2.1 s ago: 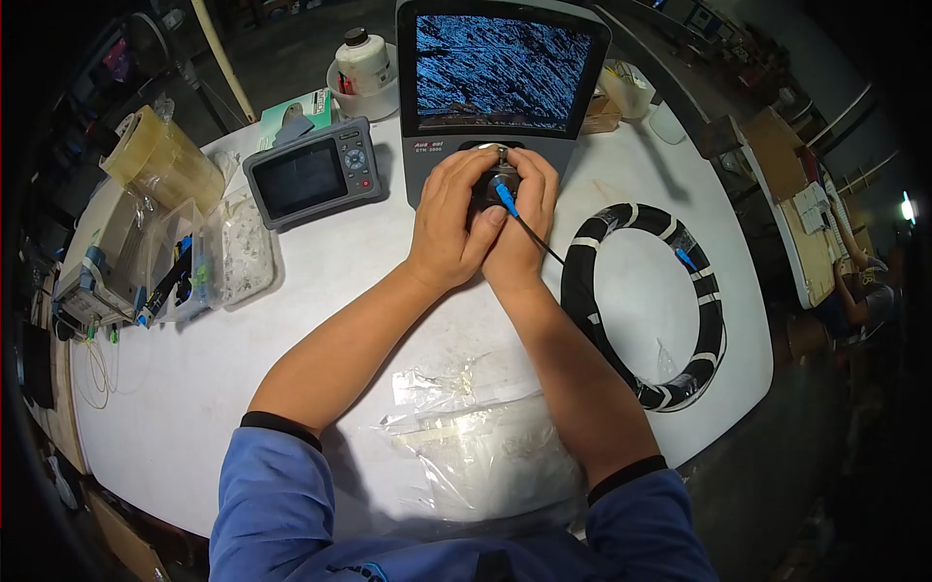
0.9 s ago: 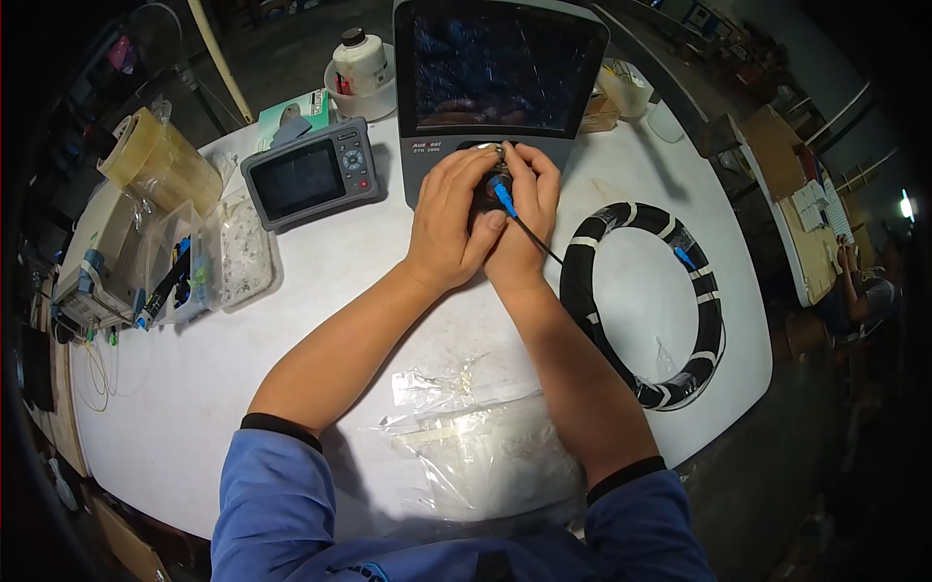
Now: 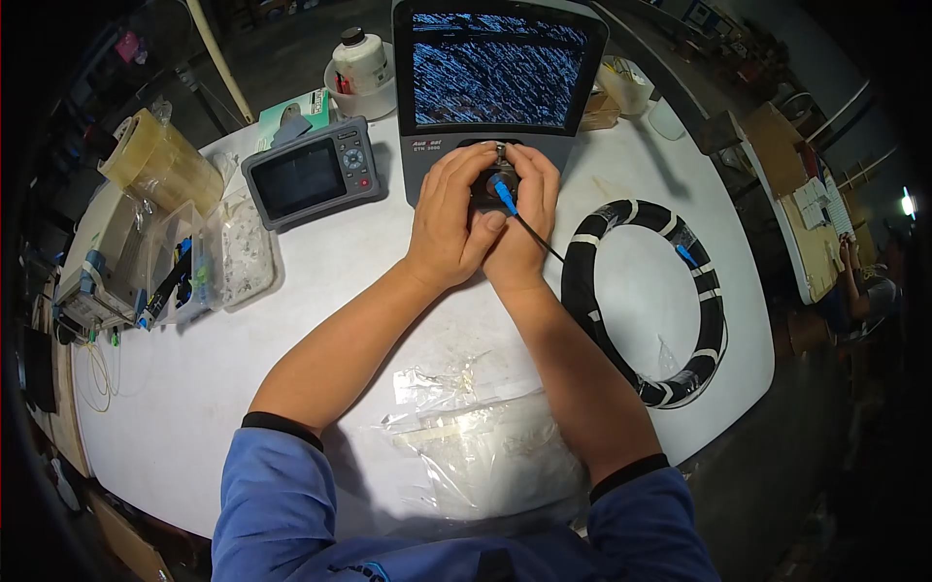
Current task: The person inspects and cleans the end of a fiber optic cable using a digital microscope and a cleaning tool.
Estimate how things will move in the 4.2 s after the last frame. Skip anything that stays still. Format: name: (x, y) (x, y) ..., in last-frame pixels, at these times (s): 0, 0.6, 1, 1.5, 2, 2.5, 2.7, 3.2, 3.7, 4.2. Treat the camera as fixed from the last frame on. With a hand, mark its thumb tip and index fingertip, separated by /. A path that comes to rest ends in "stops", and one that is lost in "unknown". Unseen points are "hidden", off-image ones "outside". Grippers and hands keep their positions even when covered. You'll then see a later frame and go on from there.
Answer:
left hand: (509, 214)/(489, 153) (501, 207)/(486, 150) (500, 204)/(487, 152) (501, 204)/(488, 153) (493, 177)/(483, 140) (505, 152)/(496, 150) stops
right hand: (481, 188)/(509, 148) (483, 193)/(519, 156) (483, 192)/(514, 156) (481, 192)/(518, 164) (484, 188)/(519, 164) unknown

